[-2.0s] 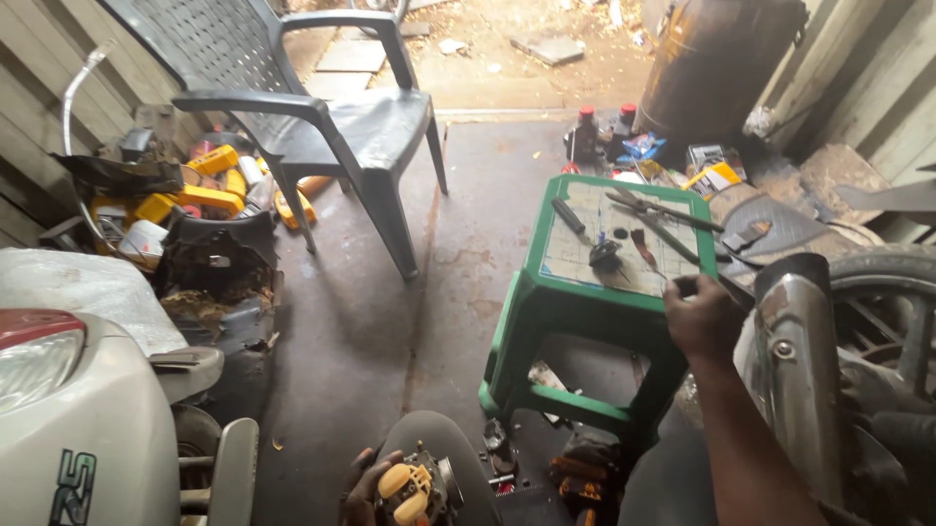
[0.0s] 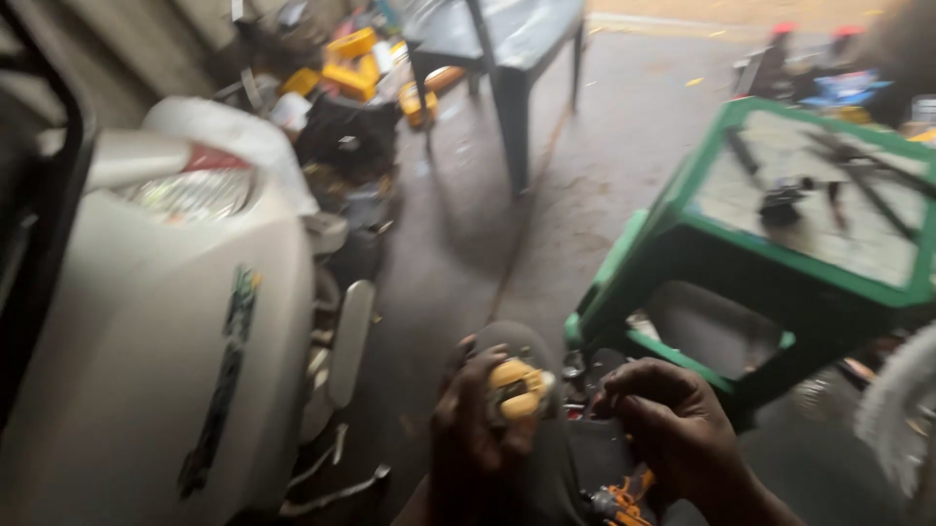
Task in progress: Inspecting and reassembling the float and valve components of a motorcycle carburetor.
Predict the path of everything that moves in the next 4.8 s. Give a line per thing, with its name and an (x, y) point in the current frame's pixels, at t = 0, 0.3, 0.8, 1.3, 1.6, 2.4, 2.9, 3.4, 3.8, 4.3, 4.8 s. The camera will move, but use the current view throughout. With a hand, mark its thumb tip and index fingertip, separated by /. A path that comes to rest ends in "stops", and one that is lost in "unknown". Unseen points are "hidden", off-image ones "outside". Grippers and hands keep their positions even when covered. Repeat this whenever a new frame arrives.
metal carburetor body: (526, 394) (512, 422) (521, 434) (526, 433) (527, 431) (522, 433) (522, 425) (520, 422) (523, 427) (520, 429) (525, 418)
yellow carburetor float: (518, 389) (510, 415) (538, 419) (548, 417) (546, 416) (542, 415) (533, 411) (528, 413) (533, 416) (533, 420) (538, 411)
left hand: outside/(482, 496) (522, 433)/(495, 382) (548, 455)/(518, 386) (559, 450)/(532, 392) (558, 448)/(524, 388) (556, 450)/(523, 385) (545, 439)/(516, 380) (535, 436)/(512, 380) (539, 443)/(519, 383) (540, 450)/(514, 381) (515, 451)/(517, 375)
right hand: (630, 407)/(619, 394) (576, 419)/(559, 399) (570, 425)/(565, 405) (581, 419)/(583, 385) (582, 413)/(583, 384) (578, 416)/(578, 383) (585, 407)/(582, 387) (564, 431)/(560, 388) (558, 434)/(554, 393) (559, 435)/(553, 404) (568, 427)/(559, 399)

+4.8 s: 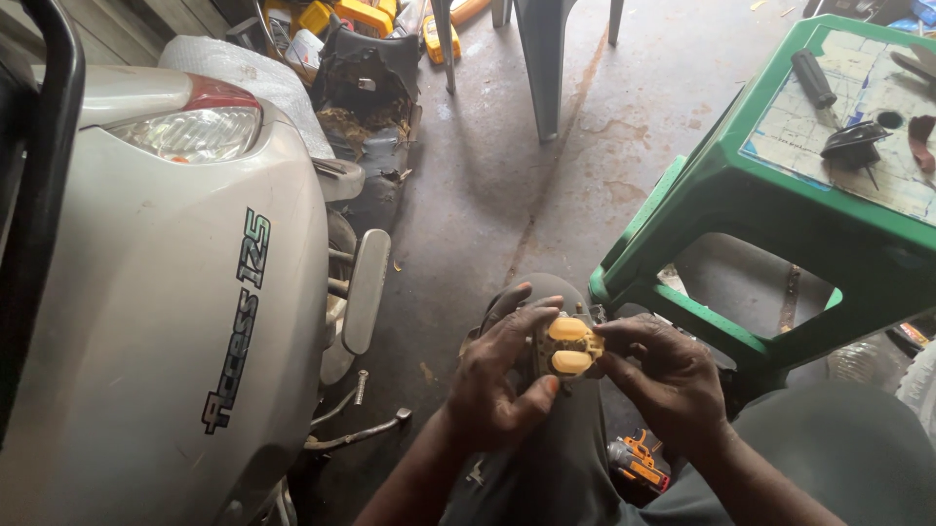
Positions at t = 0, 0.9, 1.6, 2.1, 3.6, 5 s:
yellow carburetor float: (573, 346) (571, 346) (567, 349) (567, 352) (566, 360) (568, 367)
left hand: (548, 383)/(555, 308) (551, 378)/(558, 307) (547, 376)/(555, 313) (546, 381)/(555, 314) (539, 387)/(557, 324) (541, 396)/(562, 330)

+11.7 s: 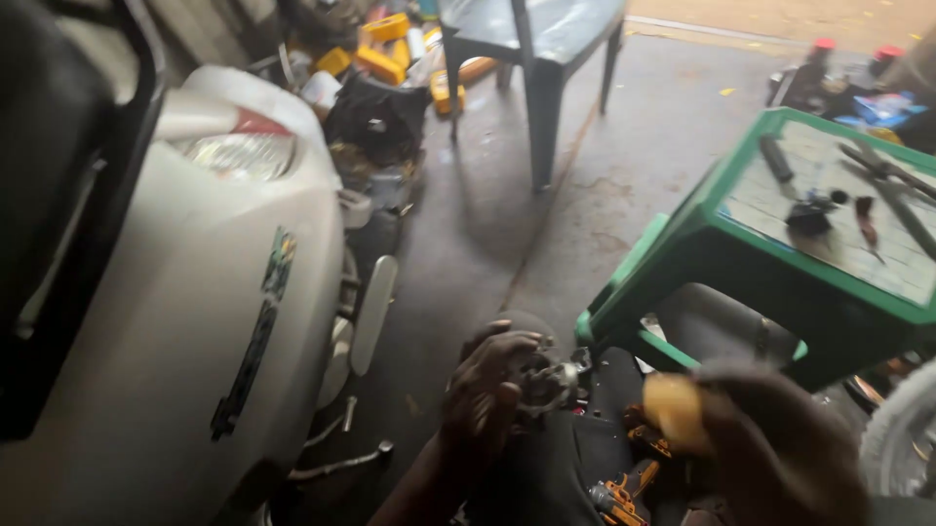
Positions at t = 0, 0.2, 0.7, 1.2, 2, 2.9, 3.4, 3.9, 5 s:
metal carburetor body: (544, 386) (530, 373) (531, 380) (522, 371) (514, 367) (531, 372) (536, 380) (529, 381) (523, 377)
yellow carburetor float: hidden (579, 353) (524, 358) (521, 354) (502, 337) (534, 329) (542, 323) (534, 328) (522, 322)
left hand: (509, 383)/(534, 343) (539, 400)/(523, 325) (549, 385)/(520, 329) (537, 380)/(514, 324) (517, 356)/(493, 309) (545, 356)/(526, 293) (541, 358)/(520, 289) (510, 329)/(537, 322) (510, 325)/(520, 310)

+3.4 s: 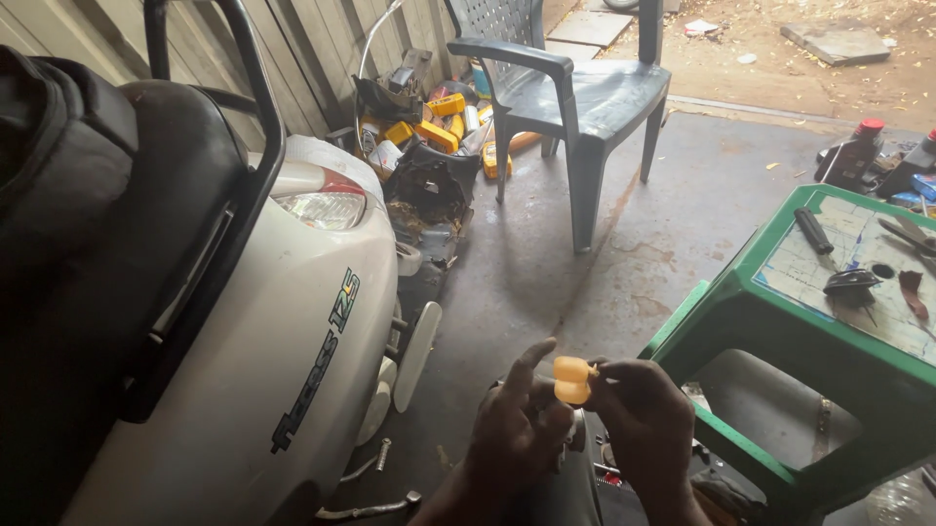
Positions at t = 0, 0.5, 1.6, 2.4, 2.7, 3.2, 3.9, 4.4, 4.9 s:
metal carburetor body: (565, 431) (557, 432) (551, 429) (561, 430) (557, 416) (557, 415) (545, 416) stops
yellow carburetor float: (572, 380) (565, 382) (554, 376) (568, 380) (573, 379) (572, 394) (555, 399) stops
left hand: (570, 410)/(553, 344) (543, 380)/(568, 377) (542, 377)/(552, 365) (564, 395)/(557, 367) (566, 404)/(558, 361) (561, 418)/(554, 366) (544, 423)/(546, 370) (543, 437)/(532, 366) (545, 433)/(535, 373)
right hand: (593, 385)/(600, 372) (585, 394)/(592, 383) (583, 388)/(592, 377) (587, 386)/(642, 349) (587, 393)/(634, 352) (613, 387)/(598, 371) (578, 423)/(575, 379) (584, 413)/(577, 387) (583, 414)/(576, 387)

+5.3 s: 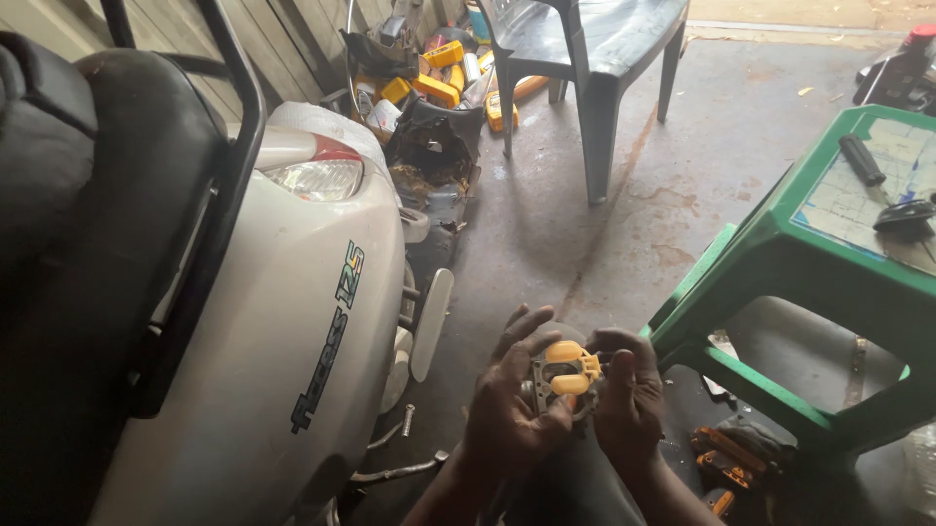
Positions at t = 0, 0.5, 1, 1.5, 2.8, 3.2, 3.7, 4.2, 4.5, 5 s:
metal carburetor body: (563, 383) (555, 385) (555, 386) (554, 388) (555, 397) (553, 399) (556, 401) stops
yellow carburetor float: (570, 368) (562, 373) (564, 375) (562, 377) (563, 390) (561, 392) (562, 394) (563, 397) stops
left hand: (562, 401)/(552, 338) (555, 403)/(547, 345) (561, 408)/(554, 345) (554, 408)/(556, 349) (556, 424)/(557, 362) (554, 428)/(554, 370) (548, 429)/(552, 365) (552, 432)/(551, 367) stops
right hand: (624, 355)/(602, 338) (618, 353)/(590, 343) (617, 351)/(590, 341) (610, 350)/(586, 341) (591, 370)/(585, 345) (588, 381)/(579, 350) (592, 373)/(578, 351) (600, 373)/(576, 351) (597, 378)/(577, 353) (594, 378)/(574, 354)

